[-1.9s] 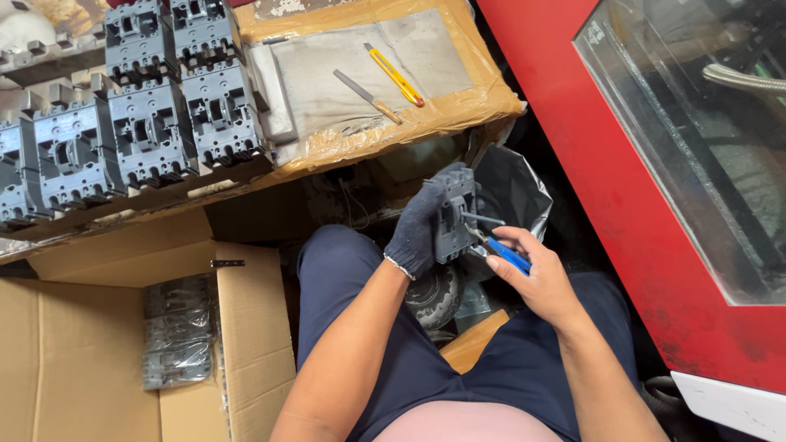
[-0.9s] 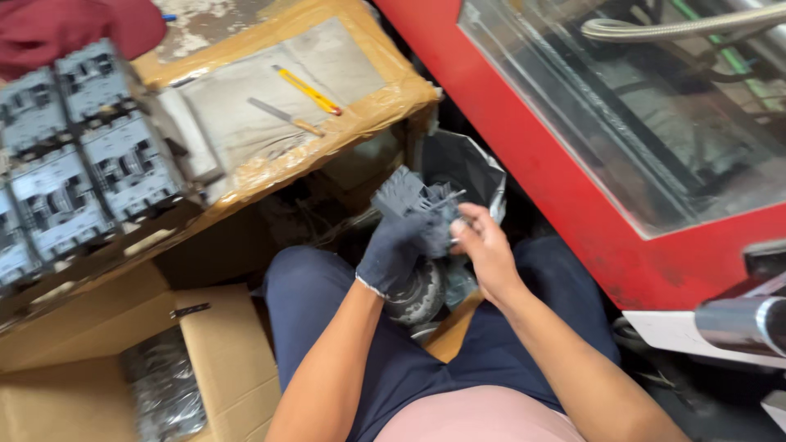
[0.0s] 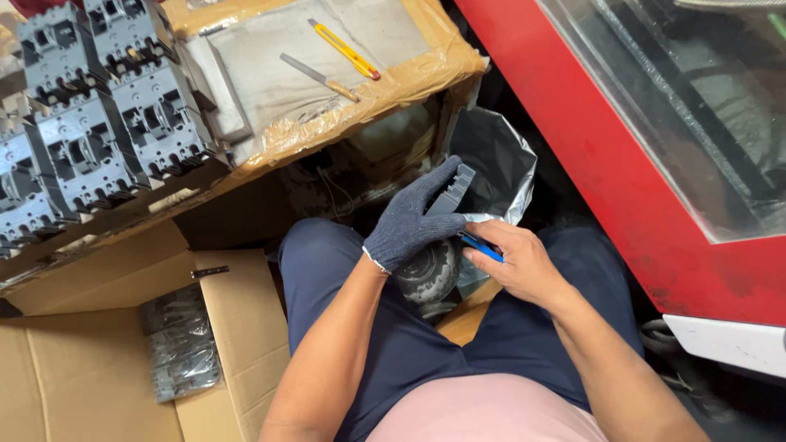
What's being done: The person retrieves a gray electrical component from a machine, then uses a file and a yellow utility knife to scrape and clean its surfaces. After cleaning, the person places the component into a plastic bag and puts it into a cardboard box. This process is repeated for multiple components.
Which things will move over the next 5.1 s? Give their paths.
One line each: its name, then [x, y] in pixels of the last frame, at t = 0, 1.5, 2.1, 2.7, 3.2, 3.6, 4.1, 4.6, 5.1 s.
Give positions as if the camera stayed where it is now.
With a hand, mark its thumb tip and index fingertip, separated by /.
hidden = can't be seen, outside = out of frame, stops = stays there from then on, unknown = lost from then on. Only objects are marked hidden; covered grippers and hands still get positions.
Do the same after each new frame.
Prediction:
gray plastic breaker housing: [452, 196] [430, 195] [315, 100] [312, 63] [318, 65] [313, 63] [316, 73] [422, 164] [450, 212]
blue-handled cutting pliers: [480, 246] [401, 37] stops
metal file with tan handle: [319, 77] [312, 67] [455, 171] [366, 140] [347, 118] [345, 106] [366, 152] [476, 134] [461, 139]
left hand: [461, 225]/[450, 159] [433, 199]/[436, 185] [340, 120]/[327, 93] [328, 83]/[324, 49] [326, 78]/[325, 56] [332, 84]/[327, 56] [331, 84]/[325, 52] [425, 175]/[407, 132] [459, 233]/[437, 144]
right hand: [468, 255]/[467, 225] [332, 84]/[328, 65] [467, 182]/[449, 186] [377, 149]/[373, 163] [349, 120]/[351, 139] [346, 116]/[348, 132] [374, 154]/[375, 169] [475, 144]/[468, 151] [472, 159]/[466, 168]

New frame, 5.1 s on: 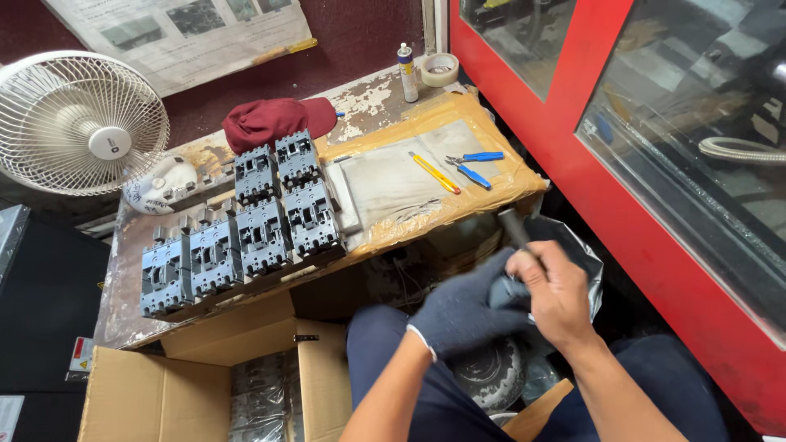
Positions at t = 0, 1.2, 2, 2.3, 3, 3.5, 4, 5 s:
gray plastic breaker housing: [511, 292] [407, 181] [408, 189] [415, 191] [478, 291] [475, 283] [506, 304] [476, 302]
metal file with tan handle: [519, 238] [424, 209] [432, 236] [463, 272] [402, 188] stops
yellow utility knife: [435, 173] [435, 173] [435, 173] [435, 173] [435, 173] [428, 169] [559, 284] [507, 334]
left hand: [518, 309]/[500, 240] [417, 192]/[412, 169] [419, 196]/[410, 169] [421, 197]/[414, 171] [487, 308]/[481, 303] [482, 291]/[468, 282] [499, 285]/[507, 272] [448, 276]/[482, 275]
right hand: [529, 253]/[524, 260] [422, 217]/[423, 228] [437, 244]/[438, 257] [471, 282]/[467, 295] [416, 199]/[415, 186] [440, 184]/[438, 169] [546, 293]/[544, 295] [508, 343]/[510, 335]

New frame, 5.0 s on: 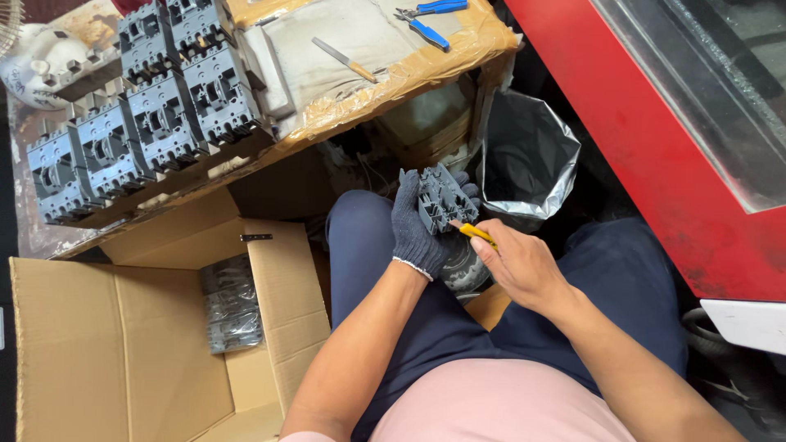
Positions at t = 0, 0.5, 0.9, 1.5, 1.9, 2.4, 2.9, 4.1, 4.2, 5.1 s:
gray plastic breaker housing: [443, 200] [444, 199] [445, 198] [444, 200] [437, 190] [429, 184] [429, 184] [426, 192] [425, 191] [432, 188]
yellow utility knife: [474, 232] [460, 238] [464, 235] [463, 236] [435, 272] [463, 251] [455, 248] [478, 217] [478, 215] [492, 225]
left hand: [411, 173]/[450, 169] [414, 173]/[451, 168] [416, 172]/[451, 167] [416, 173]/[449, 171] [416, 171]/[440, 164] [413, 177]/[435, 152] [413, 179]/[430, 152] [393, 172]/[419, 160] [393, 173]/[418, 161] [400, 179]/[432, 143]
right hand: [474, 241]/[478, 232] [461, 246]/[467, 241] [463, 243]/[470, 240] [464, 245]/[471, 244] [438, 283]/[442, 283] [460, 259]/[468, 253] [456, 260]/[464, 255] [482, 227]/[480, 206] [480, 227]/[480, 206] [502, 239]/[491, 219]

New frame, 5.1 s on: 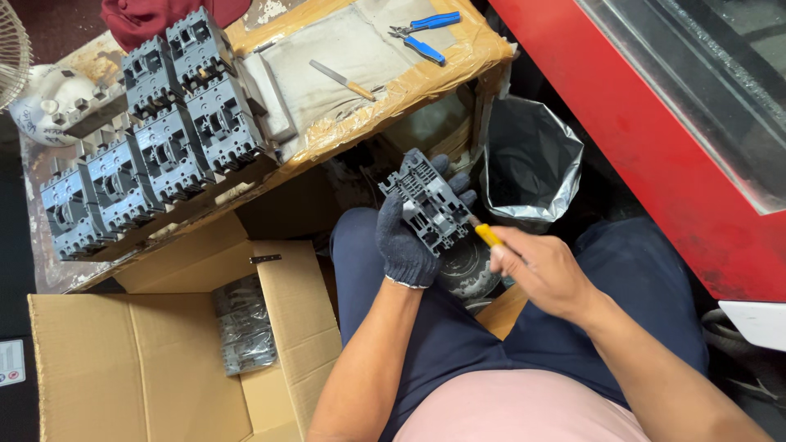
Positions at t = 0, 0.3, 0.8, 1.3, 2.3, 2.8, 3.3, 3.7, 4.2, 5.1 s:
gray plastic breaker housing: [427, 203] [448, 209] [453, 213] [447, 210] [433, 215] [434, 216] [426, 212] [422, 213] [424, 213] [427, 218]
yellow utility knife: [489, 236] [474, 239] [470, 240] [511, 219] [467, 259] [451, 276] [481, 246] [473, 244] [486, 237] [468, 250]
left hand: [395, 196]/[425, 159] [422, 205]/[440, 162] [435, 207]/[450, 172] [408, 194]/[445, 164] [402, 190]/[432, 165] [404, 191]/[426, 164] [394, 190]/[416, 166] [393, 196]/[412, 165] [397, 198]/[410, 164] [401, 199]/[420, 166]
right hand: [499, 250]/[487, 230] [478, 254]/[495, 261] [472, 253]/[491, 259] [495, 233]/[503, 218] [472, 264]/[472, 258] [457, 283]/[461, 284] [482, 259]/[475, 237] [481, 254]/[467, 232] [488, 243]/[474, 235] [469, 257]/[466, 252]

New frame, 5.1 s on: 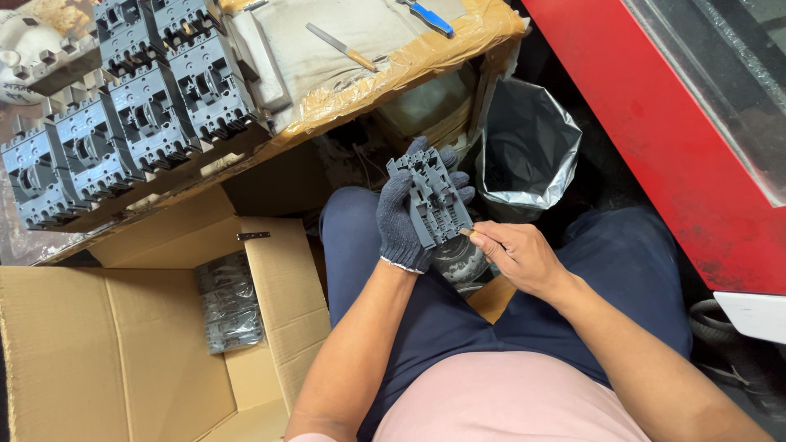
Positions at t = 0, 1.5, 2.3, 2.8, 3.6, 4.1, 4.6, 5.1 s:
gray plastic breaker housing: [431, 196] [449, 196] [464, 202] [460, 206] [439, 197] stops
yellow utility knife: [472, 232] [509, 227] [479, 223] [474, 232] [485, 234] [469, 247] [474, 242] [487, 224]
left hand: [405, 176]/[425, 141] [409, 184]/[440, 129] [446, 200]/[467, 144] [432, 196]/[461, 148] [395, 165]/[429, 143] [394, 163]/[422, 142] [393, 163]/[423, 143] [397, 162]/[429, 146]
right hand: [473, 239]/[469, 234] [485, 233]/[488, 216] [479, 237]/[493, 243] [476, 246]/[489, 247] [492, 238]/[487, 230] [472, 260]/[472, 246] [474, 251]/[477, 236] [481, 235]/[487, 223]

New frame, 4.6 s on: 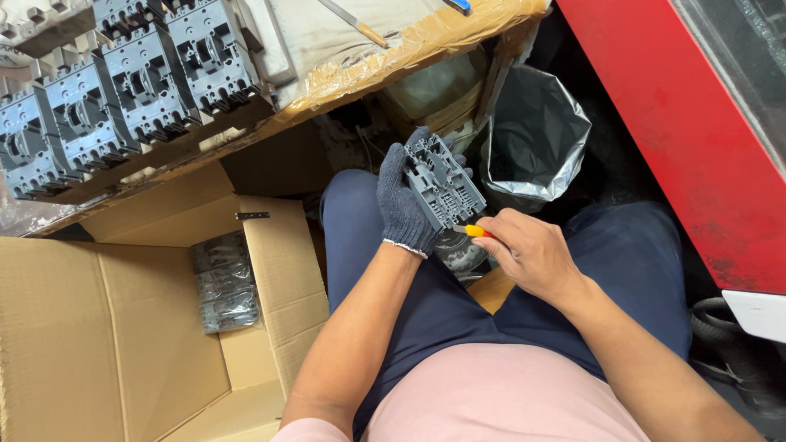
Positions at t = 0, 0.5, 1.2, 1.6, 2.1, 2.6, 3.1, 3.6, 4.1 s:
gray plastic breaker housing: [442, 183] [443, 183] [453, 187] [449, 186] [463, 190] [393, 152] outside [89, 1] [97, 26]
yellow utility knife: [476, 231] [490, 213] [480, 228] [502, 222] [498, 220] [555, 214] [611, 184] [581, 186] [575, 187]
left hand: [396, 148]/[427, 129] [400, 147]/[434, 132] [418, 150]/[430, 131] [411, 149]/[429, 135] [425, 147]/[445, 150] [388, 125]/[356, 82] outside outside outside
right hand: [476, 240]/[479, 225] [484, 224]/[490, 212] [467, 230]/[469, 221] [484, 229]/[490, 222] [485, 230]/[488, 202] [529, 219]/[541, 195] [599, 190]/[594, 175] [575, 187]/[574, 180] [569, 193]/[564, 182]

